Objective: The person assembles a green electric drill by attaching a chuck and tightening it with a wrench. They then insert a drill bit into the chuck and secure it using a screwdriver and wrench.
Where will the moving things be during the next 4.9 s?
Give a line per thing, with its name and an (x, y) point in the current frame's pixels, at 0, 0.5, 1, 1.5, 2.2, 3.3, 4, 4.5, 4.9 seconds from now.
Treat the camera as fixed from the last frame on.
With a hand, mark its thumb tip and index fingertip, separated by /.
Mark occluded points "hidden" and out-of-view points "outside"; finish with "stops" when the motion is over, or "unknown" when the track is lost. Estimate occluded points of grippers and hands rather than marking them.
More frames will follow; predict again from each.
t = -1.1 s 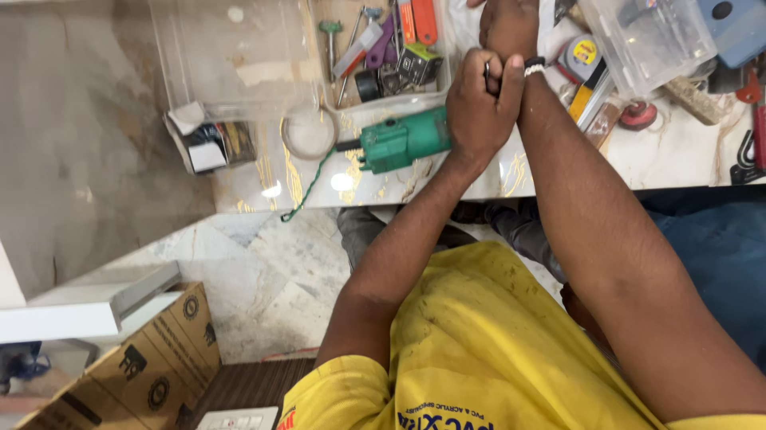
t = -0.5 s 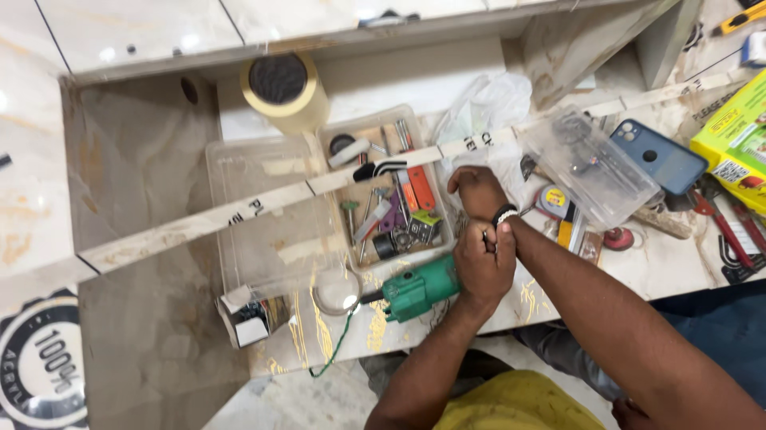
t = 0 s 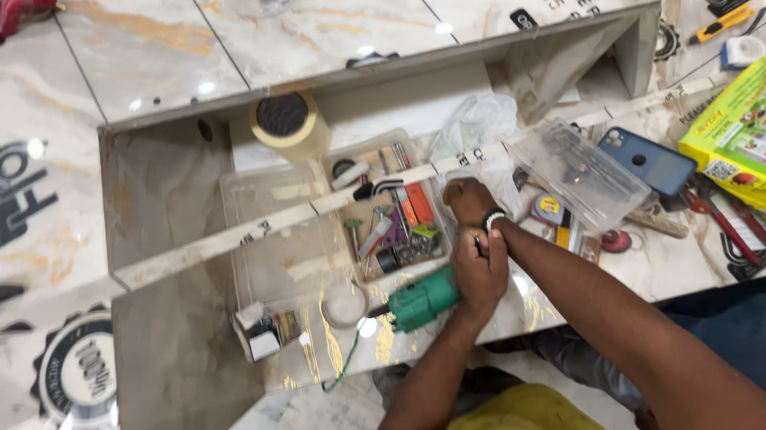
green electric drill: (427, 300) (427, 300) (427, 300) (427, 300) (427, 300) (427, 300) (428, 297) (446, 337) (398, 420)
flat silver wrench: hidden (492, 227) (501, 226) hidden hidden (482, 245) (481, 206) (491, 255) (491, 255)
small dark wrench: (479, 245) hidden hidden hidden (481, 252) hidden (501, 252) stops
left hand: (496, 232)/(486, 246) (486, 227)/(491, 239) (497, 231)/(498, 248) (494, 234)/(490, 245) (517, 248)/(476, 255) (452, 207)/(462, 221) (454, 300)/(439, 267) (468, 343)/(440, 308) (405, 403)/(416, 375)
right hand: (451, 188)/(448, 202) (481, 189)/(469, 203) (490, 192)/(475, 198) (465, 199)/(451, 204) (447, 188)/(440, 199) (481, 243)/(473, 230) (487, 206)/(485, 198) (531, 343)/(529, 309) outside

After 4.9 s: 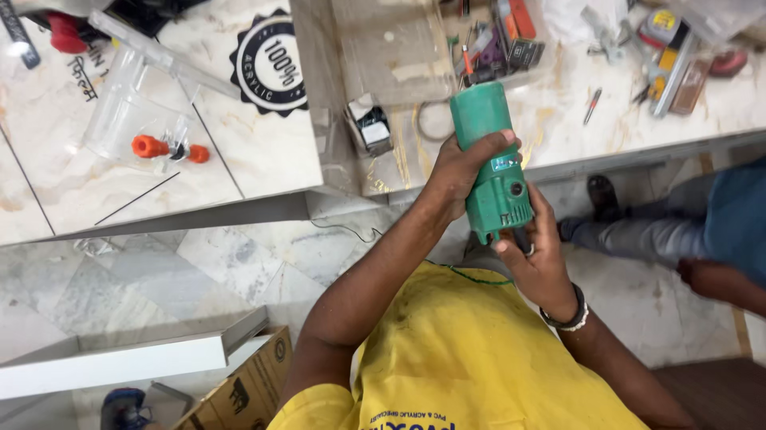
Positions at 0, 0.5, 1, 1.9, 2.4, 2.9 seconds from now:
green electric drill: (491, 161) (475, 203) (484, 212) (467, 223) (515, 223) (529, 165)
left hand: (507, 135)/(507, 132) (497, 175)/(490, 182) (512, 203)/(496, 183) (497, 218)/(471, 185) (525, 245)/(515, 182) (541, 198)/(506, 136)
right hand: (500, 242)/(528, 184) (489, 260)/(513, 238) (478, 278)/(519, 238) (467, 284)/(500, 216) (491, 245)/(502, 208) (533, 188)/(519, 156)

